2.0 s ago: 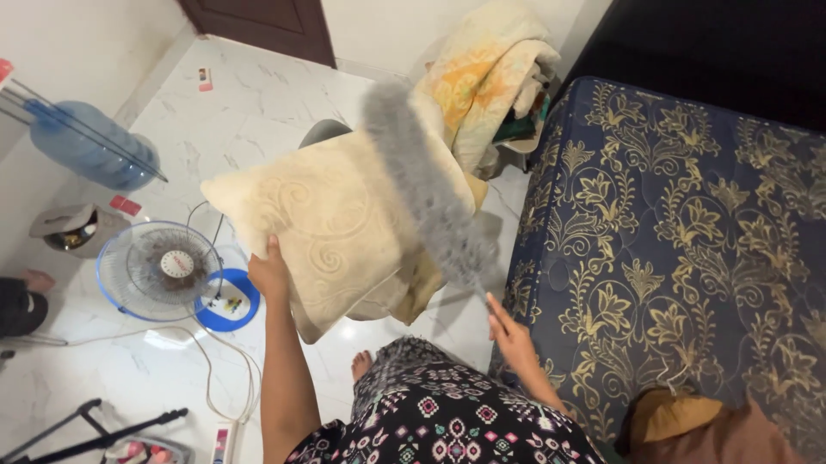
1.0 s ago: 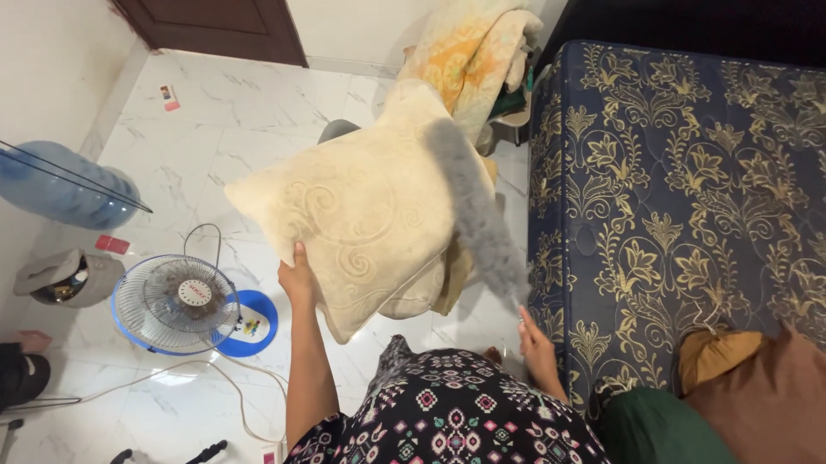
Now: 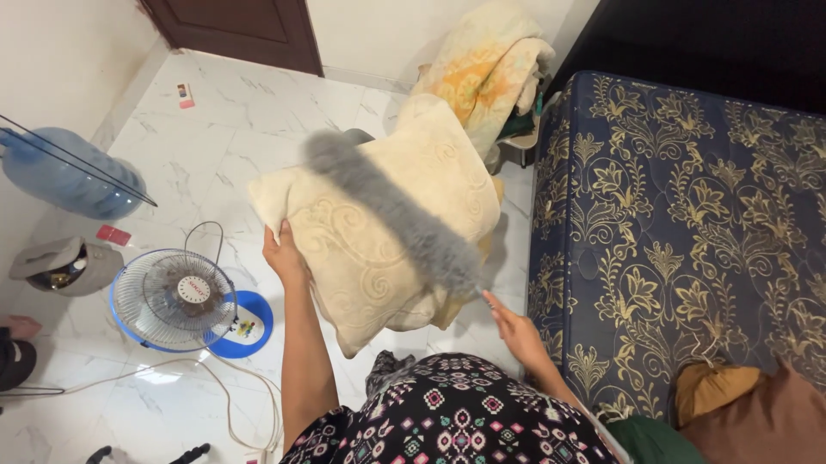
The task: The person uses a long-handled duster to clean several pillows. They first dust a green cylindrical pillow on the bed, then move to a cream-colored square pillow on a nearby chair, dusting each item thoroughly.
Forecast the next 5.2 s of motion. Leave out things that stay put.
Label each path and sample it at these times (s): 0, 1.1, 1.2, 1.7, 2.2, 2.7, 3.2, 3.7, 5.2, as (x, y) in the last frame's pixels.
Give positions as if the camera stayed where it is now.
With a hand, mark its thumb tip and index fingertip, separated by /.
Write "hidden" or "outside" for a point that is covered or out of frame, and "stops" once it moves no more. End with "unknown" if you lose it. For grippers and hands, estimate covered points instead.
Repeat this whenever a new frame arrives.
fluffy gray duster: (395, 213) (481, 190) (513, 197) (479, 207) (355, 277) (523, 248) (428, 219) (538, 236) (541, 182)
cream embossed pillow: (374, 229) (366, 230) (371, 231) (366, 228) (385, 207) (376, 206) (380, 180) (374, 181) (391, 55)
metal duster handle: (493, 304) (529, 292) (538, 291) (527, 321) (544, 399) (536, 361) (509, 362) (533, 355) (534, 322)
left hand: (287, 219)/(270, 211) (283, 223)/(268, 219) (277, 226)/(263, 225) (345, 285)/(338, 284) (336, 259)/(348, 260) (331, 252)/(339, 253) (342, 213)/(353, 213) (332, 220)/(331, 224) (342, 39)/(332, 51)
right hand: (496, 312)/(486, 296) (529, 299)/(526, 280) (538, 297)/(537, 279) (525, 330)/(526, 309) (492, 369)/(484, 348) (533, 363)/(539, 347) (496, 361)/(501, 339) (529, 359)/(538, 342) (529, 324)/(539, 309)

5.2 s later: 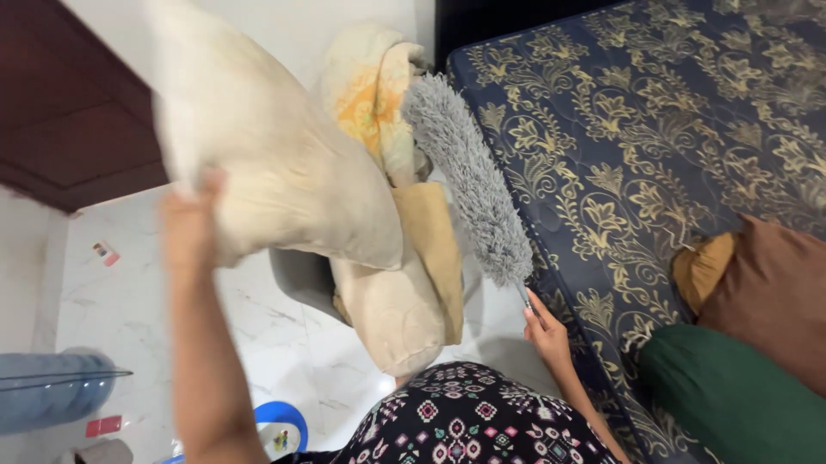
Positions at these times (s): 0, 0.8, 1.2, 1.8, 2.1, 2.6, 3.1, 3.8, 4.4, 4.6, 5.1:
fluffy gray duster: (470, 180) (373, 230) (501, 236) (324, 249) (339, 239) (442, 215) (370, 231) (369, 220) (492, 225) (408, 214) (417, 222)
cream embossed pillow: (271, 155) (348, 236) (348, 242) (361, 236) (363, 236) (347, 229) (363, 239) (359, 239) (362, 235) (365, 234) (379, 241)
metal duster handle: (530, 307) (471, 326) (533, 322) (503, 368) (444, 315) (486, 310) (502, 362) (518, 368) (520, 320) (478, 314) (478, 323)
left hand: (217, 169)/(214, 180) (288, 262)/(287, 262) (286, 288)/(285, 288) (283, 290)/(260, 268) (342, 312)/(337, 260) (356, 223)/(347, 196) (351, 240)/(341, 228) (331, 232)/(327, 216) (324, 233)/(313, 215) (320, 227)/(316, 220) (319, 197)/(300, 204)
right hand: (528, 311)/(529, 292) (473, 331)/(466, 317) (531, 321)/(533, 318) (435, 324)/(428, 315) (442, 318)/(435, 301) (486, 314)/(483, 299) (460, 318)/(457, 306) (468, 315)/(464, 295) (517, 321)/(517, 303) (476, 319)/(472, 300) (478, 323)/(477, 310)

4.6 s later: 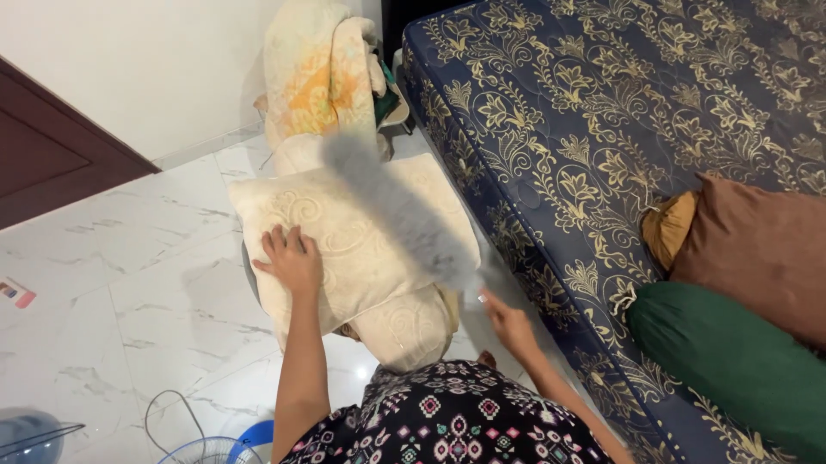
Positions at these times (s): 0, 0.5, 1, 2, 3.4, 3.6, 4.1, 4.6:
fluffy gray duster: (401, 213) (408, 218) (571, 128) (410, 214) (457, 204) (350, 240) (380, 228) (453, 190)
cream embossed pillow: (355, 238) (365, 241) (395, 104) (335, 248) (341, 244) (348, 241) (345, 247) (342, 245)
metal duster handle: (490, 307) (485, 314) (572, 335) (478, 307) (508, 305) (473, 324) (480, 309) (503, 296)
left hand: (304, 238)/(298, 230) (293, 202)/(271, 212) (359, 44)/(332, 37) (287, 274)/(289, 260) (300, 262)/(248, 270) (299, 263)/(259, 271) (295, 268)/(260, 265) (296, 268)/(263, 265)
right hand: (489, 312)/(481, 293) (486, 314)/(482, 301) (573, 291)/(561, 298) (476, 311)/(469, 292) (507, 313)/(505, 292) (468, 328)/(456, 313) (479, 314)/(468, 293) (499, 306)/(496, 281)

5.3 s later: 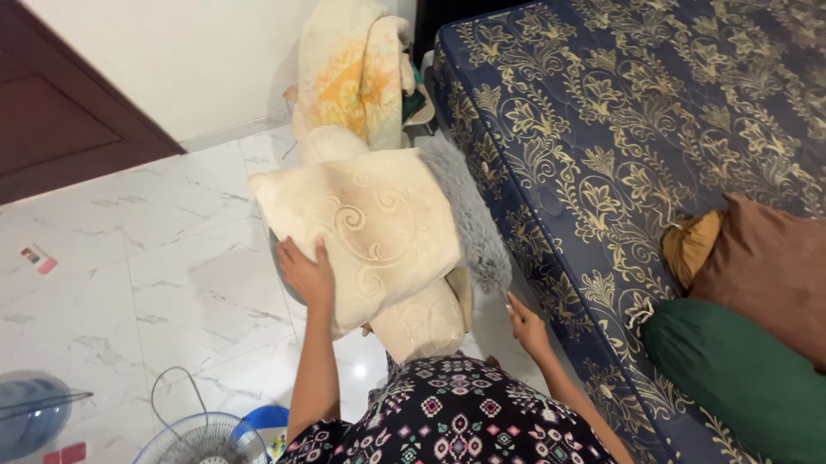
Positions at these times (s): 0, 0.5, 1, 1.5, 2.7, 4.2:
fluffy gray duster: (469, 217) (493, 235) (393, 155) (497, 217) (501, 272) (474, 275)
cream embossed pillow: (361, 232) (374, 236) (390, 243) (381, 247) (480, 267) (480, 267)
metal duster handle: (511, 312) (526, 321) (511, 295) (539, 303) (574, 306) (480, 291)
left hand: (320, 241)/(287, 238) (294, 204)/(274, 202) (312, 231)/(299, 223) (299, 247)/(282, 239) (350, 225)/(332, 200) (490, 300)/(493, 297)
right hand: (512, 310)/(508, 294) (524, 324)/(522, 310) (508, 300)/(499, 277) (537, 306)/(534, 290) (569, 282)/(562, 268) (471, 314)/(469, 305)

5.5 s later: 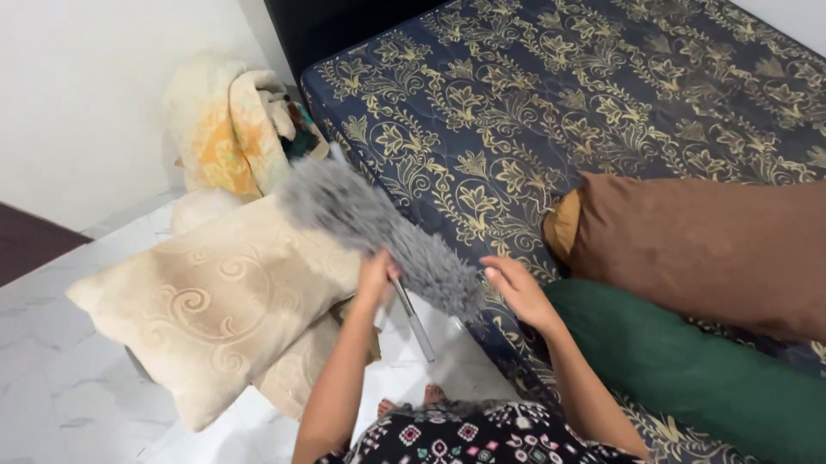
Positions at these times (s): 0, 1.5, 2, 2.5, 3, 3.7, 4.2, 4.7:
fluffy gray duster: (381, 235) (572, 145) (579, 122) (555, 120) (518, 117) (351, 149) (371, 99) (378, 88)
metal duster handle: (394, 277) (418, 283) (414, 282) (409, 283) (424, 287) (439, 296) (452, 313) (435, 288)
left hand: (390, 249)/(389, 260) (410, 292)/(396, 323) (395, 298)/(399, 319) (397, 297)/(404, 301) (426, 308)/(416, 294) (399, 259)/(376, 238) (406, 128)/(391, 131) (399, 116)/(392, 112)
right hand: (487, 270)/(481, 260) (522, 204)/(514, 185) (509, 215)/(504, 201) (497, 220)/(505, 203) (477, 214)/(487, 195) (422, 268)/(419, 258) (403, 188)/(405, 166) (412, 160)/(408, 161)

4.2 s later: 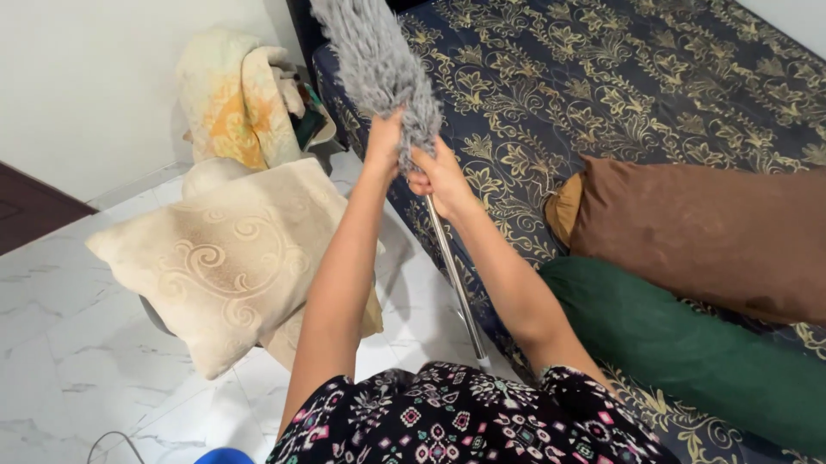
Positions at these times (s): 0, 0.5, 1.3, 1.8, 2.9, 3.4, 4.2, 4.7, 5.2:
fluffy gray duster: (381, 64) (388, 54) (294, 63) (315, 88) (323, 87) (354, 90) (370, 98) (336, 102) (322, 108)
metal duster handle: (454, 271) (439, 245) (434, 224) (438, 264) (445, 273) (454, 275) (453, 284) (473, 279) (458, 306)
left hand: (414, 92)/(398, 98) (407, 82)/(399, 80) (333, 113)/(317, 122) (352, 133)/(342, 141) (367, 139)/(346, 149) (384, 149)/(365, 149) (386, 158)/(384, 158) (355, 133)/(330, 150) (335, 141)/(342, 152)
right hand: (410, 152)/(412, 131) (421, 122)/(415, 125) (421, 217)/(424, 209) (424, 244)/(418, 255) (424, 241)/(428, 240) (430, 239)/(427, 240) (433, 238)/(422, 254) (438, 243)/(448, 247) (426, 255)/(422, 280)

